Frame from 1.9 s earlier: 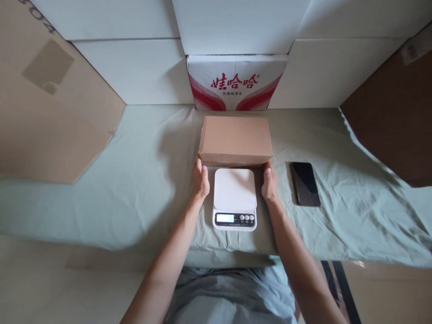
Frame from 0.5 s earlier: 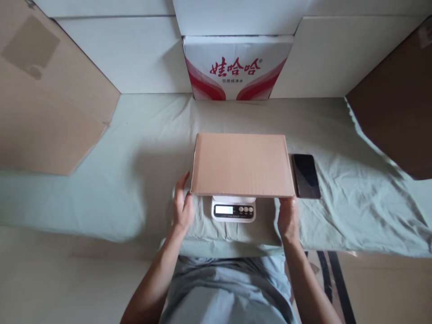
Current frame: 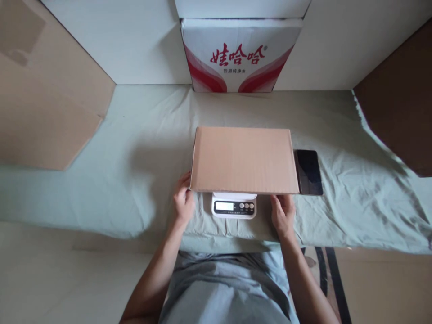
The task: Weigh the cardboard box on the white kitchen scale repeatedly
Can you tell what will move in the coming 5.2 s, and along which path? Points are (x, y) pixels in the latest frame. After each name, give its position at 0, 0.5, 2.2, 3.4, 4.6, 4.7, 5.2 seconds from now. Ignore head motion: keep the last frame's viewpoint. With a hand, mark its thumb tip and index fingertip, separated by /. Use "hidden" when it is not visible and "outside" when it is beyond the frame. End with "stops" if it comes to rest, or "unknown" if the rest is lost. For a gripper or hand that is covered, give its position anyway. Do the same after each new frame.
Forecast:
small brown cardboard box: (244, 160) (250, 140) (239, 123) (242, 160) (245, 154) (247, 151) (244, 118)
right hand: (274, 194)/(272, 189) (279, 184)/(279, 174) (262, 161)/(264, 142) (273, 204)/(278, 186) (286, 199)/(280, 175) (288, 198)/(282, 174) (292, 150)/(274, 132)

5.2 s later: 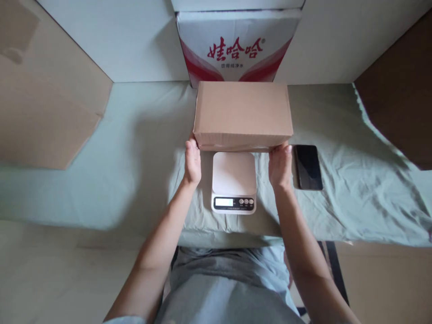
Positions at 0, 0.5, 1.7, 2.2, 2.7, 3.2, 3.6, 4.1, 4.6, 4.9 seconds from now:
small brown cardboard box: (243, 113) (239, 118) (242, 155) (241, 155) (241, 155) (243, 149) (250, 106) (238, 119) (244, 113) (250, 126)
left hand: (187, 140)/(204, 125) (188, 139)/(197, 126) (189, 192)/(200, 174) unknown
right hand: (291, 145)/(274, 127) (287, 142)/(270, 129) (300, 198)/(279, 177) (297, 188)/(276, 175) unknown

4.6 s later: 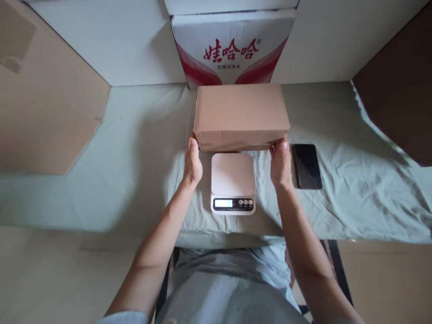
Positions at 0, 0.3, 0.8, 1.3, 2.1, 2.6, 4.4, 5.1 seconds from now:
small brown cardboard box: (241, 114) (247, 127) (242, 153) (242, 152) (242, 153) (249, 117) (244, 110) (238, 155)
left hand: (190, 141)/(200, 130) (184, 170)/(195, 151) (192, 190)/(193, 169) (186, 193)/(188, 177) (200, 193)/(181, 171) (208, 177)/(192, 154) (202, 164)/(199, 136) (202, 199)/(196, 175)
right hand: (283, 142)/(274, 125) (305, 174)/(290, 148) (289, 201)/(281, 175) (297, 194)/(282, 175) (305, 201)/(294, 180) (310, 181)/(291, 155) (297, 150)/(282, 129) (289, 194)/(271, 177)

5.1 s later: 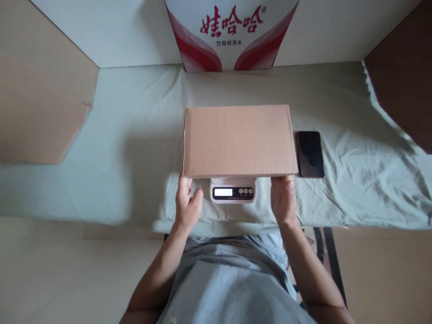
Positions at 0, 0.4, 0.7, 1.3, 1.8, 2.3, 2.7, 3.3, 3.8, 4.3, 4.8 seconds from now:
small brown cardboard box: (239, 141) (239, 142) (240, 143) (241, 128) (243, 89) (238, 105) (239, 101) (244, 132) (242, 140) stops
left hand: (202, 188)/(195, 163) (200, 189)/(195, 170) (196, 190)/(190, 174) (185, 189)/(184, 166) (191, 138)/(190, 123) (174, 135)/(182, 129) (189, 132)/(198, 123) (185, 175)/(194, 158) (185, 183)/(193, 172) (182, 183)/(187, 170) (199, 191)/(182, 165)
right hand: (292, 181)/(274, 164) (297, 177)/(279, 162) (289, 181)/(275, 170) (282, 181)/(283, 163) (274, 140)/(279, 119) (286, 137)/(287, 124) (292, 130)/(271, 119) (307, 181)/(287, 154) (304, 189)/(286, 162) (305, 181)/(282, 168) (304, 188)/(291, 168)

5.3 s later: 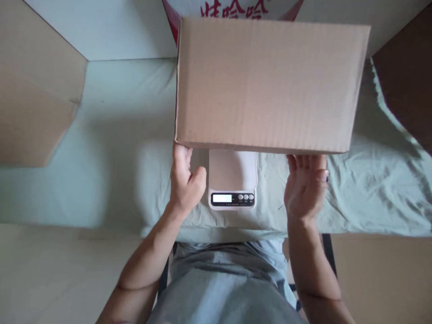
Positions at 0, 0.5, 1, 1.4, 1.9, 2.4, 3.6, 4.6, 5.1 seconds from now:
small brown cardboard box: (268, 86) (241, 102) (237, 108) (239, 95) (255, 132) (244, 148) (251, 138) (239, 103) (238, 102)
left hand: (206, 166)/(200, 134) (207, 139)/(202, 123) (187, 141)/(186, 129) (183, 125)/(196, 117) (193, 189)/(202, 175) (184, 192)/(190, 175) (186, 192)/(195, 178) (177, 135)/(189, 123) (182, 129)/(195, 120)
right hand: (326, 167)/(309, 137) (286, 139)/(271, 125) (297, 137)/(287, 124) (298, 130)/(276, 118) (335, 192)/(310, 162) (316, 200)/(293, 172) (304, 196)/(289, 172) (285, 141)/(277, 127) (284, 135)/(270, 122)

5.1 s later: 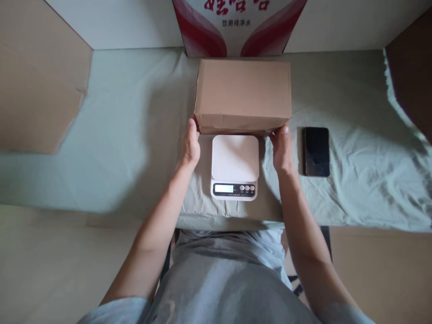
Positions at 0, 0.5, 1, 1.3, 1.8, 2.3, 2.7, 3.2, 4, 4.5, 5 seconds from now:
small brown cardboard box: (243, 94) (250, 107) (242, 135) (242, 135) (242, 134) (244, 130) (261, 75) (241, 95) (251, 78) (253, 124) (244, 137)
left hand: (187, 119)/(199, 112) (178, 151)/(196, 139) (181, 174)/(195, 165) (175, 172)/(185, 159) (186, 171)/(188, 165) (179, 176)/(189, 163) (189, 140)/(194, 119) (195, 126)/(198, 114) (182, 117)/(198, 105) (182, 163)/(188, 141) (179, 174)/(185, 153)
right hand: (288, 127)/(274, 115) (315, 165)/(291, 139) (301, 187)/(281, 162) (305, 183)/(285, 162) (296, 178)/(280, 167) (304, 187)/(294, 162) (321, 145)/(305, 117) (287, 129)/(276, 116) (311, 121)/(288, 107) (328, 176)/(297, 154) (308, 186)/(285, 163)

